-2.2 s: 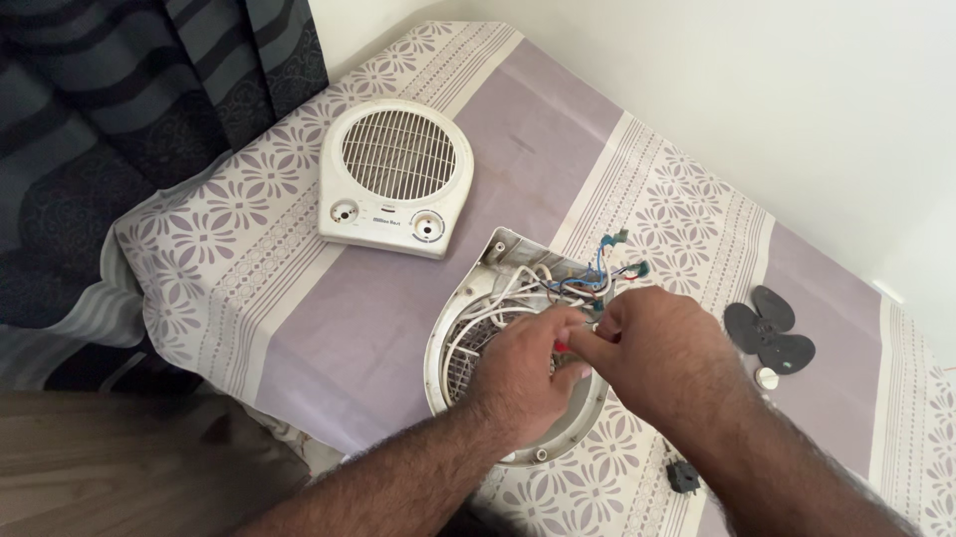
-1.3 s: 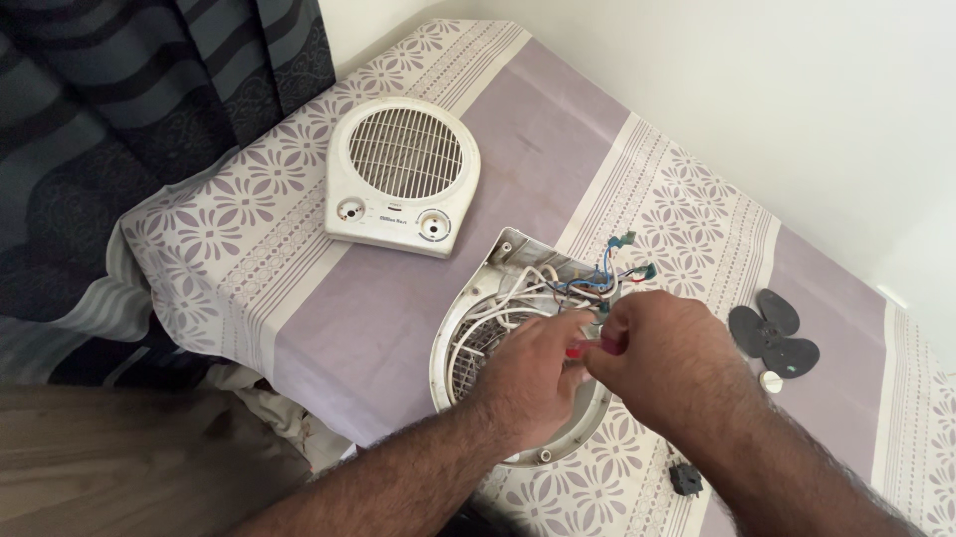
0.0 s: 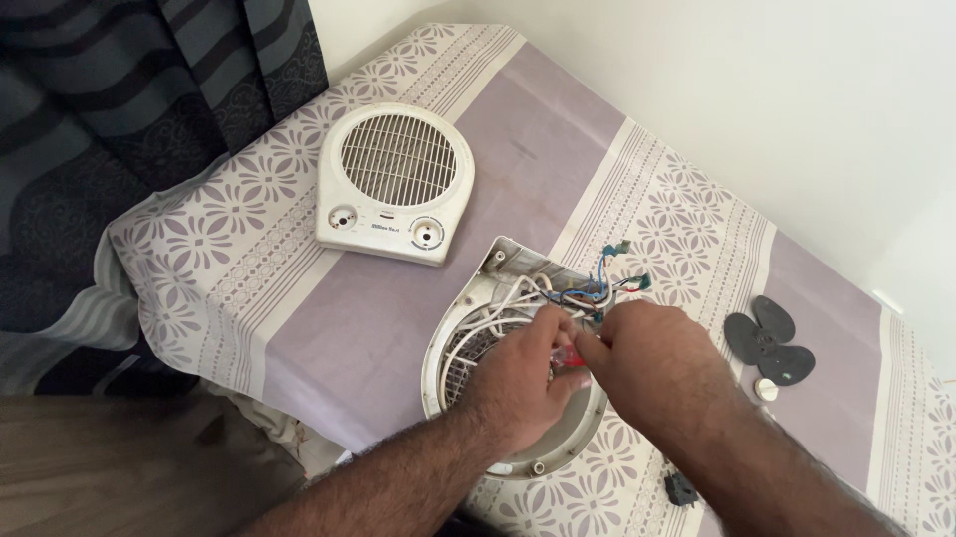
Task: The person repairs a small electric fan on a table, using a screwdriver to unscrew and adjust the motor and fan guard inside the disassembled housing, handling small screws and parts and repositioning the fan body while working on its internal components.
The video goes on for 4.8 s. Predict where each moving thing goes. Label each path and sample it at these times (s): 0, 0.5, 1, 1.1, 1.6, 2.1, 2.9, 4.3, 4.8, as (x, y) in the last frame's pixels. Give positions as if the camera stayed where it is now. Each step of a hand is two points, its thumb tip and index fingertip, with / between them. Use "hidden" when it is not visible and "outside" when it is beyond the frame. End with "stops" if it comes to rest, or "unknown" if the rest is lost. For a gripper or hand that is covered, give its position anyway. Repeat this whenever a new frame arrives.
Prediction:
red-handled screwdriver: (572, 358) (574, 356) (565, 358) (565, 357) (560, 361) (555, 363) (557, 370) (549, 386) (548, 368)
left hand: (586, 380)/(567, 338) (567, 371)/(566, 357) (575, 386)/(564, 337) (570, 383)/(564, 337) (476, 308)/(458, 262) (474, 321)/(452, 311) (445, 352)/(429, 320) (444, 354)/(431, 328) (441, 358)/(428, 334)
right hand: (583, 341)/(614, 367) (583, 372)/(602, 350) (578, 358)/(616, 382) (581, 356)/(615, 375) (566, 377)/(579, 376) (560, 369)/(580, 380) (571, 385)/(570, 382) (553, 371)/(576, 363) (552, 381)/(568, 381)

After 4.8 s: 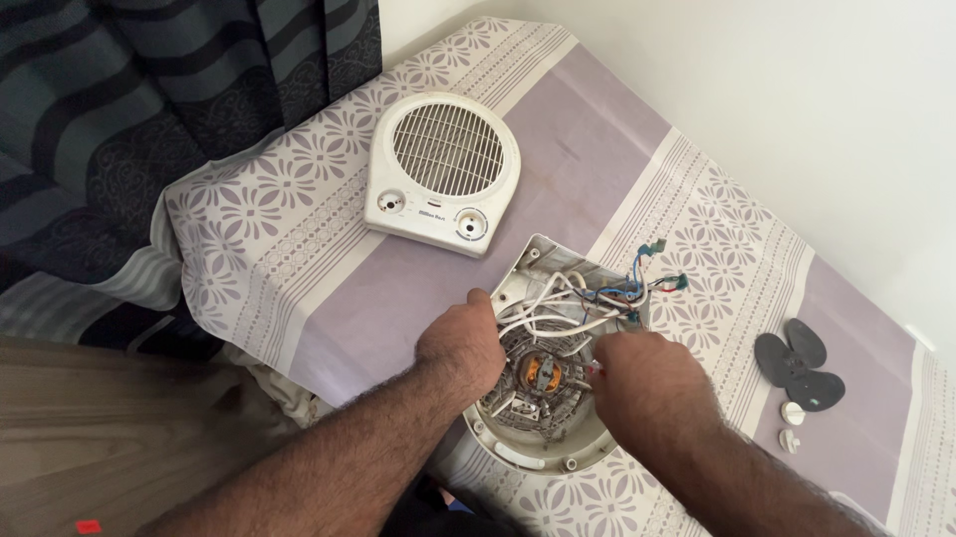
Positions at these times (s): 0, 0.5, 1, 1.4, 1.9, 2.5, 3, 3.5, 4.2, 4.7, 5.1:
red-handled screwdriver: (593, 367) (583, 385) (599, 375) (590, 384) (599, 382) (598, 371) (595, 367) (588, 377) stops
right hand: (597, 380)/(612, 382) (589, 373)/(615, 355) (605, 384)/(606, 380) (600, 372)/(610, 376) (610, 396)/(608, 379) (600, 381)/(602, 378) (601, 377)/(605, 378) stops

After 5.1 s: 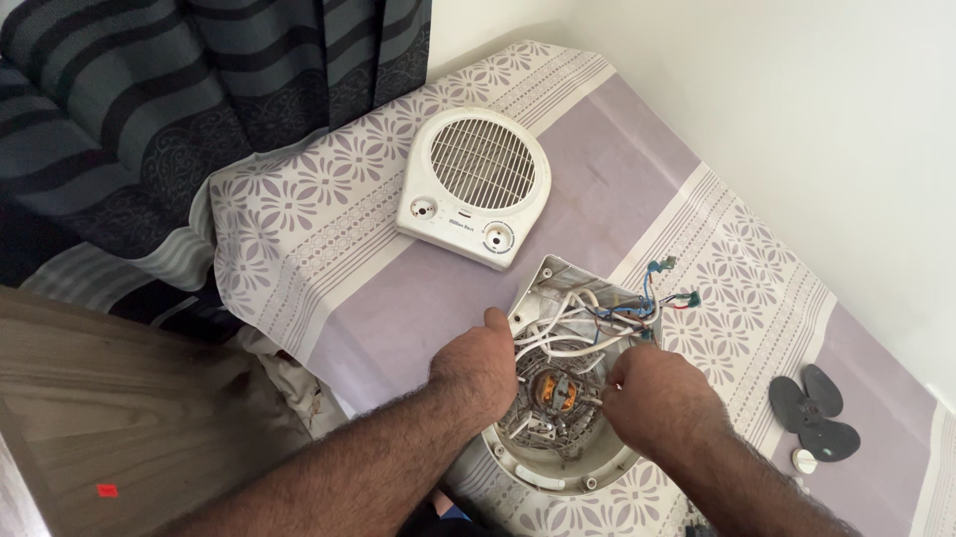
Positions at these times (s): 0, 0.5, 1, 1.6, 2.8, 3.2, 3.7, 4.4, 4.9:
red-handled screwdriver: (603, 401) (603, 401) (603, 399) (608, 395) (611, 392) (608, 396) (627, 401) (628, 400) (678, 431)
open fan housing with motor and wires: (568, 377) (567, 377) (568, 376) (569, 375) (572, 375) (575, 378) (581, 382) stops
left hand: (494, 370)/(484, 341) (494, 367)/(484, 340) (495, 362)/(485, 340) (493, 368)/(483, 336) (495, 366)/(486, 336) (500, 367)/(489, 338) (517, 364)/(493, 341) stops
right hand: (612, 397)/(618, 402) (614, 400)/(615, 401) (614, 400)/(615, 403) (618, 403)/(623, 397) (628, 409)/(621, 397) (625, 397)/(629, 398) (645, 415)/(639, 407) (634, 402)/(641, 410) (663, 433)/(665, 428)

